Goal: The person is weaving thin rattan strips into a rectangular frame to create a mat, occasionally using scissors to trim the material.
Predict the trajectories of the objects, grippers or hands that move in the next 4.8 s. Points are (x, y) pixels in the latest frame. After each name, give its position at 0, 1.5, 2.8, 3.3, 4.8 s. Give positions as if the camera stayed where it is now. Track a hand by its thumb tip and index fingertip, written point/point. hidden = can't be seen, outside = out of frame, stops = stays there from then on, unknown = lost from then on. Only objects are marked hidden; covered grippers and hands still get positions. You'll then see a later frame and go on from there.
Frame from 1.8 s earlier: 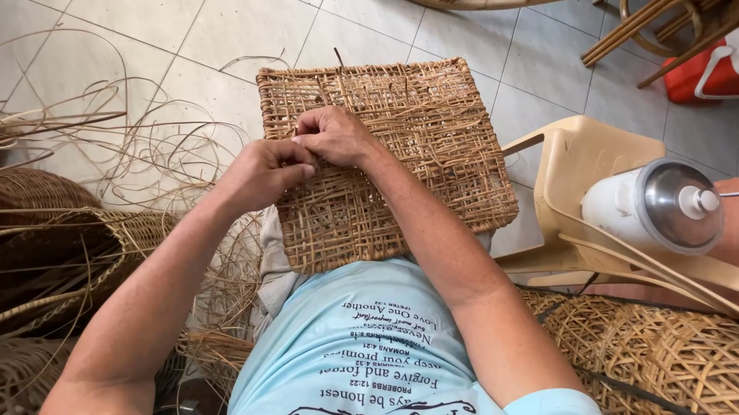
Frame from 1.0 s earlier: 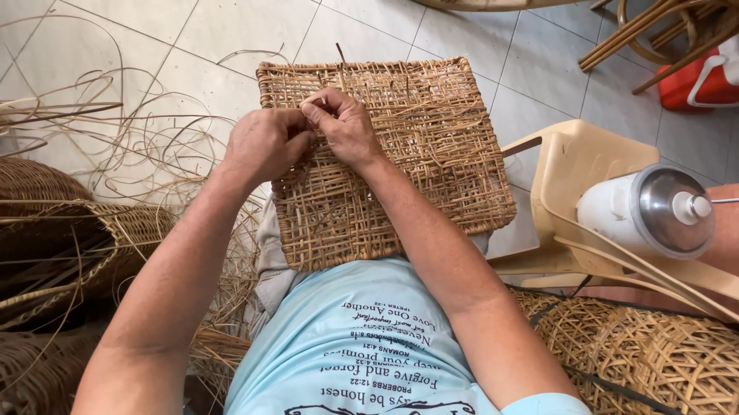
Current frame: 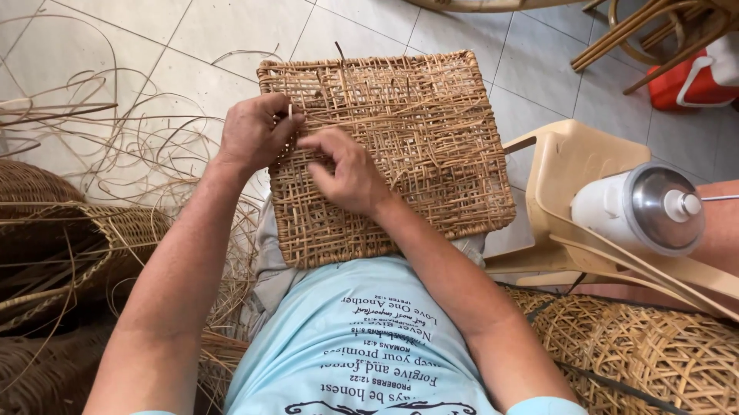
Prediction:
left hand: (297, 118)/(293, 114) (300, 153)/(249, 95) (300, 166)/(278, 113) (309, 172)/(289, 109) (301, 169)/(296, 107)
right hand: (311, 164)/(297, 145) (281, 111)/(285, 124) (292, 113)/(284, 100) (294, 112)/(286, 105) (301, 126)/(289, 121)

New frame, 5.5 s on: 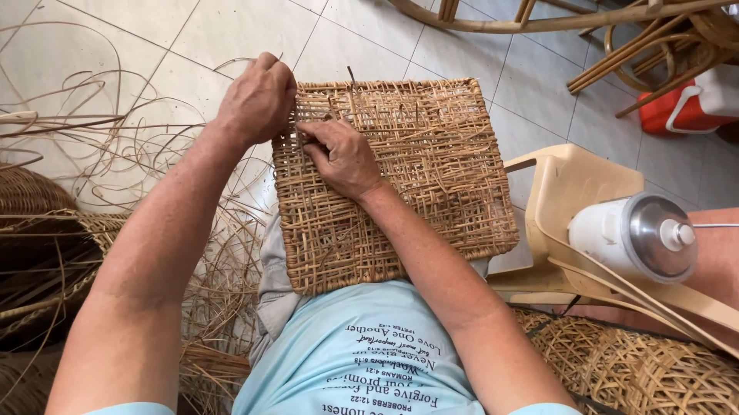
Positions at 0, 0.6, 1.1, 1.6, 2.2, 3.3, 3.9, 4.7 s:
rectangular woven rattan mat: (390, 182) (391, 183) (392, 182) (392, 182) (386, 181) (502, 75) (371, 161) (364, 167)
thin rattan strip: (303, 134) (309, 129) (300, 131) (302, 129) hidden hidden hidden (464, 283)
left hand: (289, 80)/(288, 92) (299, 93)/(294, 94) (300, 98)/(300, 94) (305, 104)/(317, 83) (310, 141)/(261, 84) (295, 69)/outside (296, 136)/(275, 106) (394, 283)/(429, 242)
right hand: (304, 147)/(298, 123) (321, 138)/(308, 126) (312, 145)/(300, 131) (313, 144)/(301, 130) (504, 175)/(512, 154) outside (475, 167)/(477, 147) (458, 290)/(462, 273)

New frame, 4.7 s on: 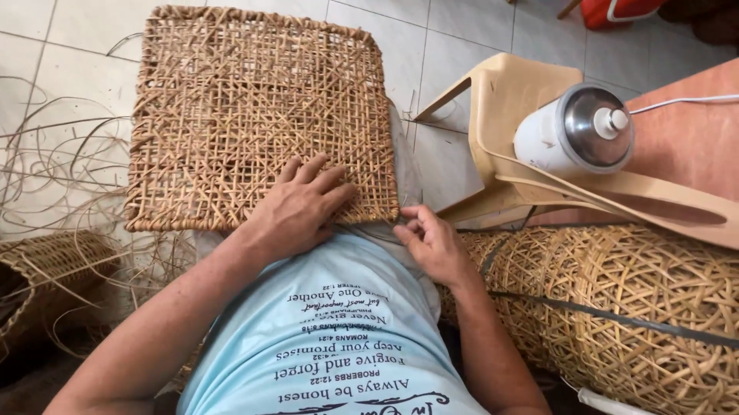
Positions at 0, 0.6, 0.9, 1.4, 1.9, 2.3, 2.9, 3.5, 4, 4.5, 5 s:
rectangular woven rattan mat: (263, 120) (275, 123) (270, 121) (322, 2) outside outside outside outside (303, 8) (288, 4) (297, 16)
thin rattan strip: (403, 220) (384, 215) (370, 212) (339, 205) (346, 180) (337, 197) (329, 207) (347, 196) (335, 200) (317, 201) (332, 195)
left hand: (330, 236)/(355, 187) (339, 222)/(360, 199) (310, 249)/(320, 228) (358, 227)/(352, 200) (354, 201)/(348, 235) (344, 218)/(318, 255) (328, 224)/(308, 259) (347, 200)/(340, 238) (340, 219)/(330, 264) (316, 217)/(310, 264) (333, 207)/(328, 248)
right hand: (397, 229)/(401, 211) (401, 150)/(370, 147) (350, 152)/(334, 136) (396, 96)/(401, 47) (435, 76)/(432, 27) (413, 92)/(392, 56) (414, 88)/(399, 49) (421, 96)/(406, 69) (397, 99)/(383, 64) (386, 98)/(372, 62) (390, 106)/(375, 79)

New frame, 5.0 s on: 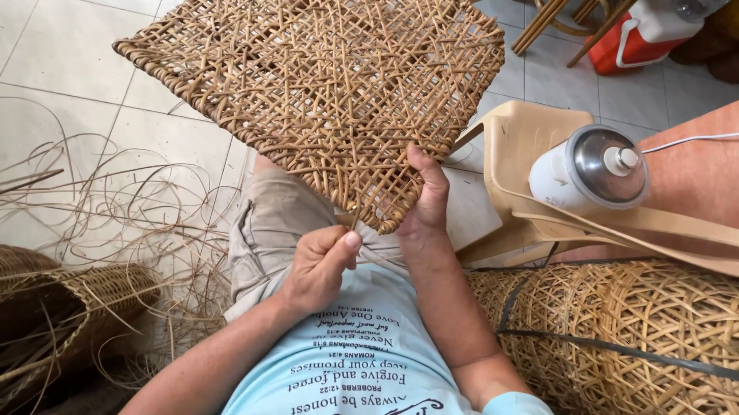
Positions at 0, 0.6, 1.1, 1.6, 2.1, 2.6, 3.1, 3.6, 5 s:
rectangular woven rattan mat: (327, 83) (278, 90) (201, 142) (253, 137) (290, 178) (289, 194) (286, 196) (288, 194) (287, 182)
thin rattan strip: (353, 225) (349, 234) (343, 257) (338, 279) (351, 296) (360, 279) (380, 275) (384, 280) hidden
left hand: (354, 235)/(350, 272) (372, 228)/(369, 217) (338, 258)/(336, 217) (341, 341)/(329, 292) (330, 267)/(352, 245) (351, 265)/(358, 239) (370, 270)/(370, 240) (370, 273)/(369, 252) (343, 247)/(350, 229)
right hand: (404, 150)/(390, 128) (395, 159)/(382, 137) (347, 207)/(324, 191) (358, 192)/(339, 171) (364, 205)/(344, 187) (405, 209)/(355, 215) (367, 311)/(351, 294) (390, 301)/(408, 331) (362, 226)/(364, 259)

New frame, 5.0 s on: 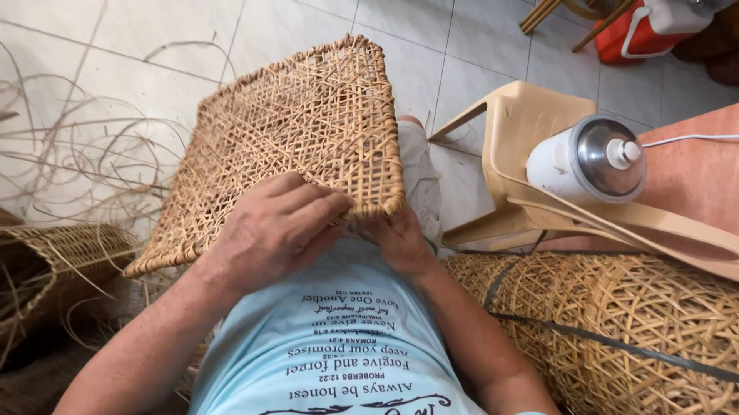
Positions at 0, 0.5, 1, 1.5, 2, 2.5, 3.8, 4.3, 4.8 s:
rectangular woven rattan mat: (283, 150) (288, 29) (384, 104) (342, 168) (360, 188) (362, 176) (359, 166) (354, 165) (359, 170)
thin rattan strip: hidden (312, 77) outside (267, 91) (270, 162) (265, 152) (284, 122) (302, 98) (331, 68)
left hand: (341, 227)/(350, 207) (258, 96)/(234, 43) outside (232, 129)/(225, 128) (264, 204)/(249, 205) (273, 200)/(260, 190) (272, 210)/(260, 180) (299, 147)/(280, 146) (332, 87)/(321, 88)
right hand: (361, 204)/(361, 239) (327, 42)/(323, 81) outside/(400, 20) (273, 102)/(300, 119) (279, 161)/(303, 163) (264, 148)/(290, 155) (288, 108)/(294, 121) (301, 92)/(303, 99) (331, 62)/(333, 68)

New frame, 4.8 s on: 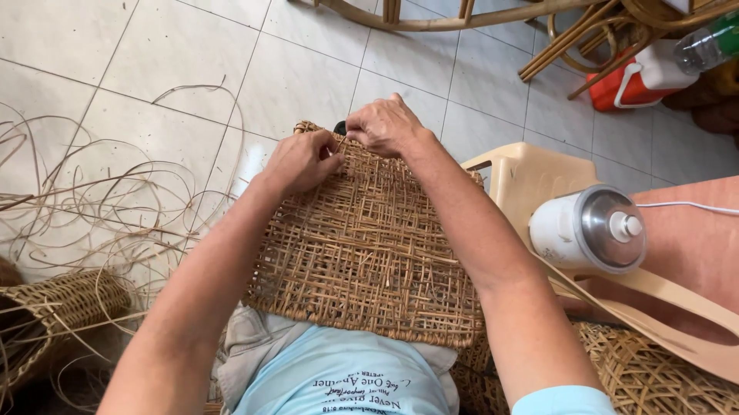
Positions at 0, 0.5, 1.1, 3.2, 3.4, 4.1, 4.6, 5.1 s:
thin rattan strip: (344, 141) (374, 103) (353, 114) (352, 116) (356, 115) (350, 103) (351, 112) (351, 118)
red-handled scissors: hidden hidden outside outside (581, 341) (359, 169) (343, 158) (343, 161)
left hand: (345, 160)/(334, 158) (342, 139)/(339, 138) (338, 136)/(332, 137) (335, 139)/(332, 138) (337, 139)/(334, 138) (332, 133)/(333, 130) (333, 135)/(334, 136) (336, 136)/(335, 139)
right hand: (345, 135)/(346, 139) (338, 131)/(341, 137) (389, 252)/(384, 225) outside/(712, 409) (550, 344)/(544, 335) (355, 193)/(375, 199) (340, 177)/(360, 185) (341, 176)/(357, 189)

